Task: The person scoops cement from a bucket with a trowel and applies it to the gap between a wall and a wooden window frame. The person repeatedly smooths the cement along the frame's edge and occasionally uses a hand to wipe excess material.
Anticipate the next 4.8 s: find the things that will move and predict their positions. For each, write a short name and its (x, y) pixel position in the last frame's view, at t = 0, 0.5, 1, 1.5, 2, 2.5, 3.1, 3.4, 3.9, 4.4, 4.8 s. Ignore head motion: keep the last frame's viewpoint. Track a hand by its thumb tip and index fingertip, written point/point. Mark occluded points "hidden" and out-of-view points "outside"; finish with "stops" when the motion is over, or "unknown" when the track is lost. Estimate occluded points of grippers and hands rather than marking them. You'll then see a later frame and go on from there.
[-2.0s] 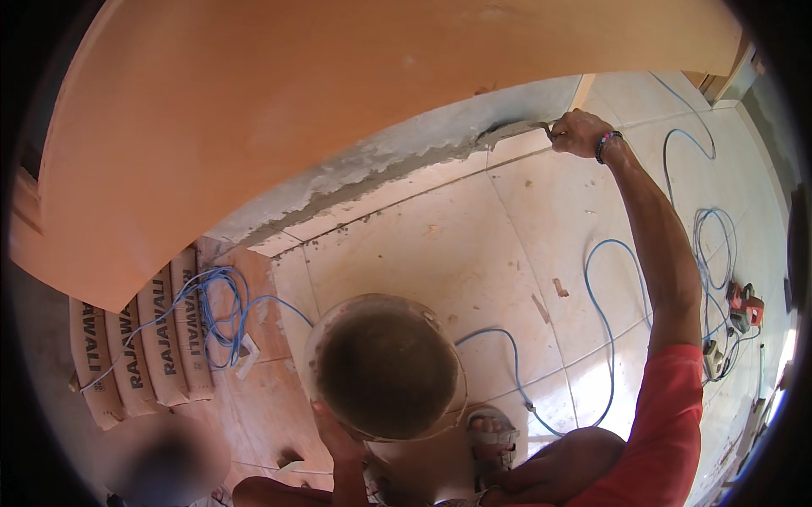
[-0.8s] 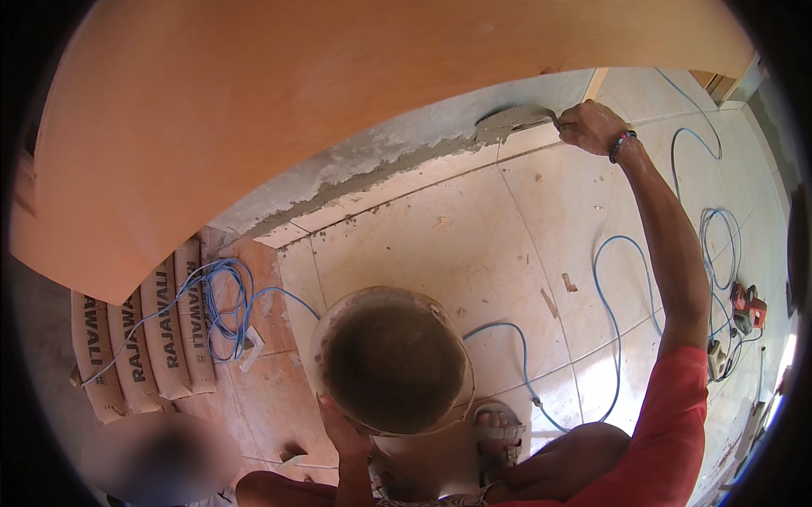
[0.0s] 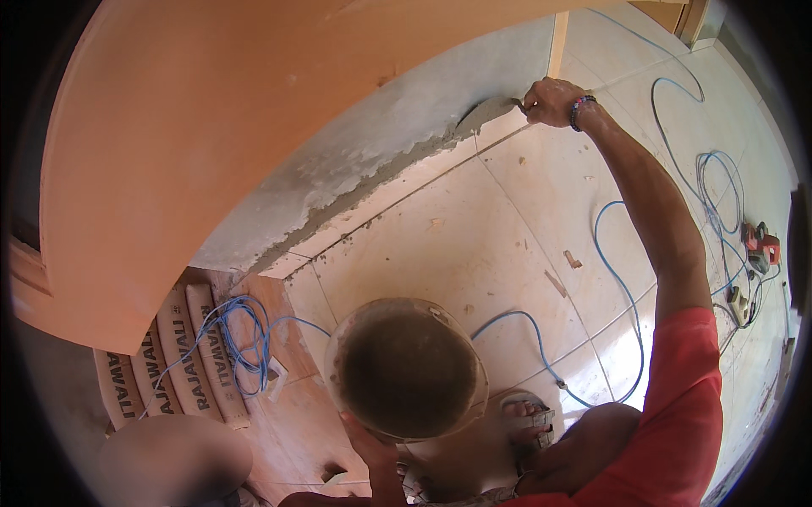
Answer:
steel trowel with wooden handle: (496, 109) (510, 131) (485, 108) (473, 123) (449, 145) (479, 119) (445, 144) (436, 135) (429, 149) (426, 153) (403, 151)
left hand: (340, 416)/(354, 393) (339, 416)/(353, 392) (339, 417)/(351, 395) (340, 414)/(352, 392) (342, 414)/(353, 391) (344, 417)/(355, 395) (347, 417)/(356, 398) (346, 416)/(355, 397) (352, 416)/(359, 398) (384, 423)/(355, 407) (374, 415)/(352, 406)
right hand: (538, 118)/(537, 114) (549, 129)/(548, 127) (531, 113)/(529, 109) (519, 128)/(518, 125) (496, 156)/(497, 149) (523, 129)/(521, 123) (483, 154)/(484, 148) (482, 147)/(487, 144) (468, 160)/(471, 154) (469, 170)/(474, 162) (441, 161)/(446, 155)

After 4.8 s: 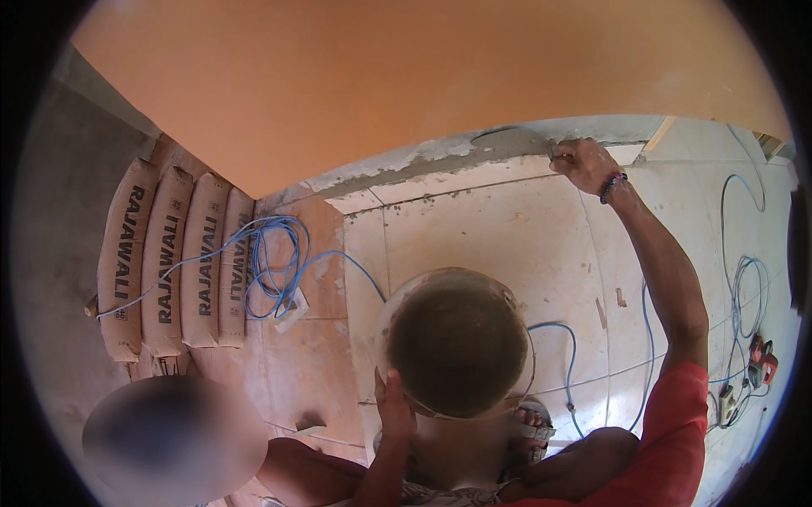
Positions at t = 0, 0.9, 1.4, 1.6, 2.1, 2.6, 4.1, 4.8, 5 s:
steel trowel with wooden handle: (523, 141) (512, 207) (542, 196) (582, 196) (598, 255) (641, 253) (658, 262) (620, 287) (614, 294)
white cement bucket: (455, 343) (493, 325) (514, 304) (519, 299) (525, 301) (520, 293) (600, 303) (597, 295) (601, 292)
left hand: (400, 379)/(377, 364) (444, 354)/(430, 308) (465, 300)/(473, 264) (467, 294)/(474, 260) (481, 291)/(493, 257) (476, 275)/(493, 241) (574, 304)/(562, 263) (568, 294)/(555, 254) (578, 292)/(563, 254)
right hand: (554, 164)/(558, 161) (540, 258)/(540, 249) (572, 248)/(569, 237) (600, 248)/(600, 239) (625, 316)/(626, 306) (662, 308)/(662, 306) (700, 266)/(689, 253) (655, 284)/(650, 284) (648, 289)/(640, 287)

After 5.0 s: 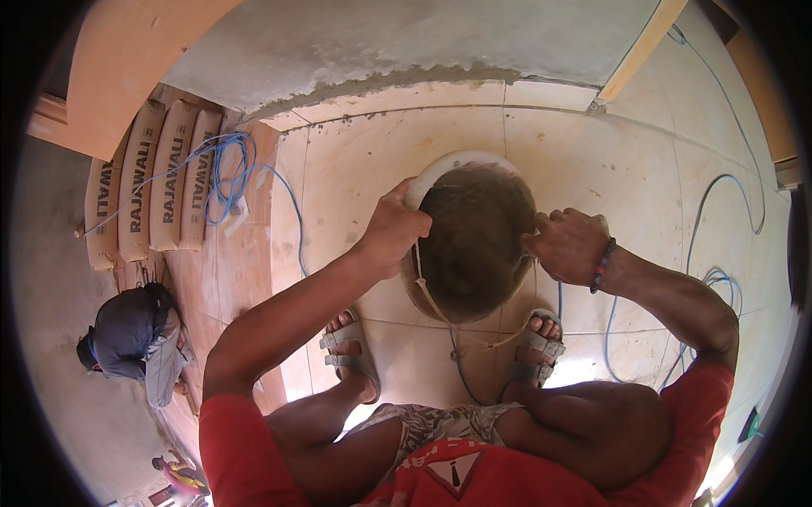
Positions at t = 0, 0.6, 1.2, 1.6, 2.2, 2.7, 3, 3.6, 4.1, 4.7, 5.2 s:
steel trowel with wooden handle: (500, 243) (496, 269) (507, 250) (519, 240) (564, 124) (561, 93) (565, 82) (567, 103) (577, 78) (568, 79) (553, 88)
right hand: (546, 252)/(537, 246) (547, 278)/(532, 262) (558, 268)/(544, 249) (563, 259)/(550, 239) (594, 166)/(589, 155) (596, 131)/(595, 132) (602, 118)/(604, 120) (605, 146)/(606, 133) (618, 113)/(618, 105) (604, 112)/(607, 109) (590, 122)/(596, 116)

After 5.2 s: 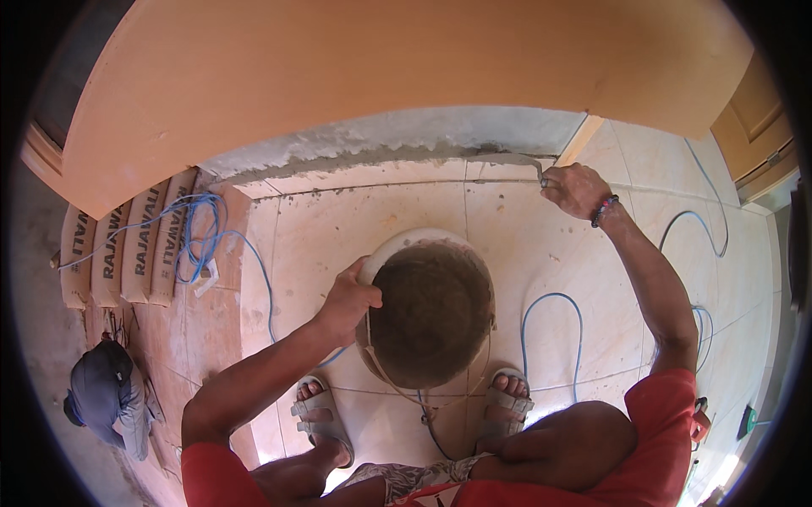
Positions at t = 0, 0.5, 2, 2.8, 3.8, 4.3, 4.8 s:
steel trowel with wooden handle: (513, 160) (552, 169) (447, 278) (446, 284) (419, 293) stops
white cement bucket: (425, 308) (418, 309) (391, 298) (385, 296) stops
left hand: (380, 302)/(386, 263) (377, 300)/(383, 261) (344, 259)/(354, 244) (350, 206)/(355, 202) (242, 141)/(220, 119) (154, 71)/(133, 71) (165, 66)/(144, 62)
right hand: (548, 191)/(553, 183) (550, 183)/(553, 173) (494, 295)/(487, 284) (394, 356)/(369, 243) (334, 63)/(339, 66) (131, 282)/(267, 113) (122, 365)/(281, 165)

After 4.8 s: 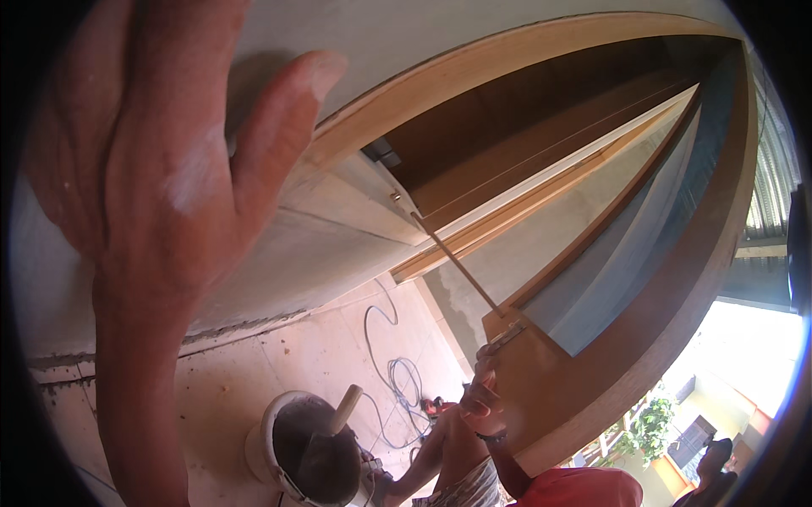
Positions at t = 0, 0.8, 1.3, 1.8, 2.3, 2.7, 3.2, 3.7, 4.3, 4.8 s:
orange-framed glass window sash: (641, 266) (502, 213) (513, 232) (489, 252) (455, 156) (431, 164) (389, 178) (385, 170) (402, 177) (402, 177)
thin pale prop stick: (457, 262) hidden hidden (410, 341) (414, 337) (404, 335) (407, 362) (360, 370) (348, 372) (354, 360)
left hand: (242, 60)/outside (427, 426)/(423, 386) (471, 421)/(472, 415) (486, 393)/(488, 362) (389, 247)/(369, 224) (367, 201)/(352, 187) (348, 173)/(314, 167) (342, 181)/(291, 163) (263, 486)/(227, 488) (278, 491)/(241, 479)
right hand: (529, 379)/(487, 359) (416, 280)/(401, 270) (396, 278)/(386, 271) (404, 335)/(395, 335) (404, 329)/(394, 330) (389, 323)/(386, 325) (384, 357)/(390, 356) (339, 369)/(336, 360) (324, 368)/(323, 360) (325, 336)/(322, 328)

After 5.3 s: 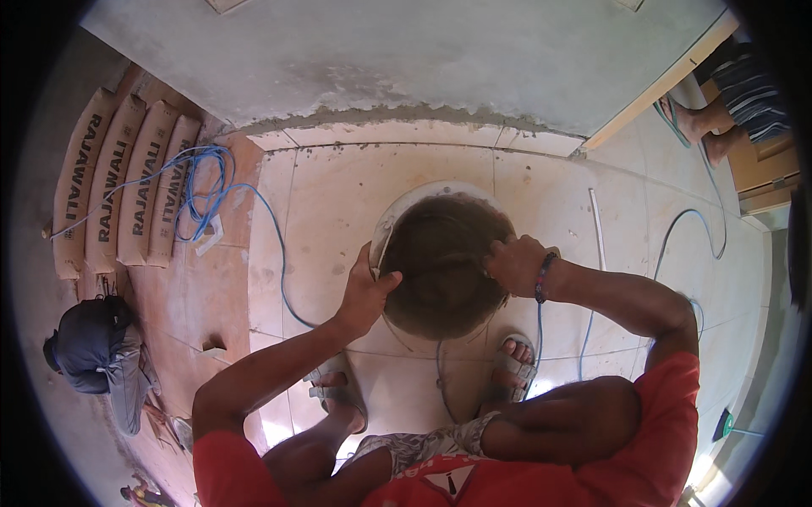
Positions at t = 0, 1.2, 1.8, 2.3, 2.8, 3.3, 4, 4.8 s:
steel trowel with wooden handle: (467, 264) (495, 276) (487, 292) (543, 212) (570, 163) (575, 146) (585, 157) (594, 132)
white cement bucket: (444, 261) (460, 259) (466, 253) (460, 248) (463, 245) (466, 244) (463, 244) (458, 245)
left hand: (398, 275)/(386, 245) (430, 235)/(423, 222) (429, 222)/(427, 216) (404, 231)/(401, 220) (398, 240)/(386, 221) (400, 239)/(393, 221) (393, 241)/(386, 223) (388, 245)/(383, 227)
right hand: (498, 277)/(498, 267) (530, 285)/(527, 272) (524, 315)/(521, 300) (560, 247)/(562, 243) (585, 197)/(589, 203) (596, 176)/(600, 184) (606, 195)/(615, 191) (618, 170)/(625, 171)

